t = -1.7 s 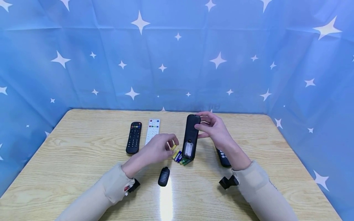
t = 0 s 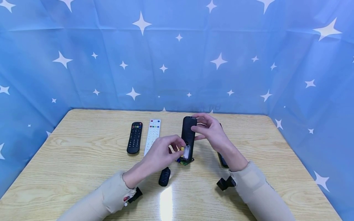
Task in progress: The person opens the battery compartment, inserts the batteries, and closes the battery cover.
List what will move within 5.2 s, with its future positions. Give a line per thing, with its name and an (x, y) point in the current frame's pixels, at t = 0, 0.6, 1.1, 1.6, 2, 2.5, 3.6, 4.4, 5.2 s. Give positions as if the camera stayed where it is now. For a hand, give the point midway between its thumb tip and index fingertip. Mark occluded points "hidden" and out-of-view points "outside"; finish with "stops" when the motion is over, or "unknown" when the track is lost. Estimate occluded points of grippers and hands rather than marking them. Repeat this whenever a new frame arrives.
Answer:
left hand: (188, 150) (188, 150) (189, 147) (186, 141) stops

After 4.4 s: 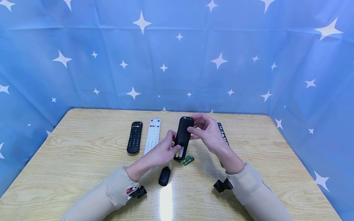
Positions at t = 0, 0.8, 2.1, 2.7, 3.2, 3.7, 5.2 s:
black remote control: (183, 139) (187, 137) (193, 137) (192, 137) (192, 137) (191, 137) (189, 138)
yellow battery: (178, 152) (183, 150) (188, 148) (188, 149) (188, 149) (187, 149) (184, 149)
yellow battery: hidden hidden (176, 154) (174, 153) (175, 150) (179, 151) (185, 155)
left hand: (185, 143) (185, 142) (181, 155) (178, 154) (180, 151) (184, 152) (191, 155)
right hand: (193, 124) (197, 122) (202, 121) (202, 121) (202, 121) stops

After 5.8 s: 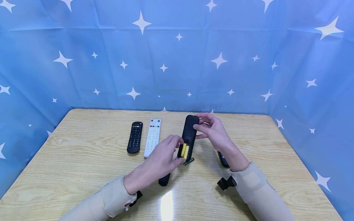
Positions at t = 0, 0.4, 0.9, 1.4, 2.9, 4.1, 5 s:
left hand: (189, 152) (189, 146) (189, 146) (188, 146) (186, 144) (179, 161) (173, 172)

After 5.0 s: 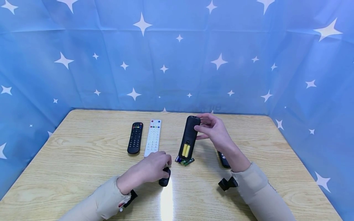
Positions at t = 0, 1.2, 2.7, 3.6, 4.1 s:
black battery cover: (165, 177) (167, 174) (180, 158) (182, 155) (182, 154)
left hand: (173, 172) (174, 170) (186, 155) (189, 152) (188, 150)

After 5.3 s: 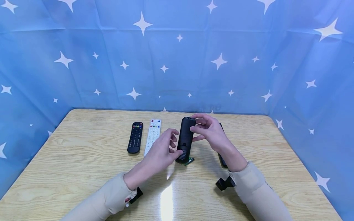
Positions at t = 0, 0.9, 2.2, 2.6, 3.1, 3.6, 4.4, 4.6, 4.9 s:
black remote control: (186, 140) (185, 141) (185, 137) (185, 137) (184, 136) (184, 134) (190, 134) (194, 134) (198, 136)

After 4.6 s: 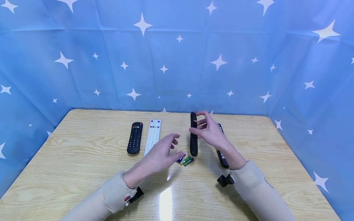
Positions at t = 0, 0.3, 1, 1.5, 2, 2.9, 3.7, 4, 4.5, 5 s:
black remote control: (194, 134) (197, 136) (201, 143) (203, 145) stops
white remote control: (153, 138) (153, 138) (153, 138) (153, 138) (153, 138) (154, 139) (155, 139) (156, 137) (160, 133) (162, 132)
left hand: (186, 144) (184, 145) (182, 149) (177, 147) (169, 143) (161, 136) (161, 137) (162, 133) (165, 129) (167, 127)
right hand: (197, 121) (199, 123) (201, 131) (203, 136) (204, 138) (201, 132) (197, 134) (196, 134) (192, 137) (187, 140)

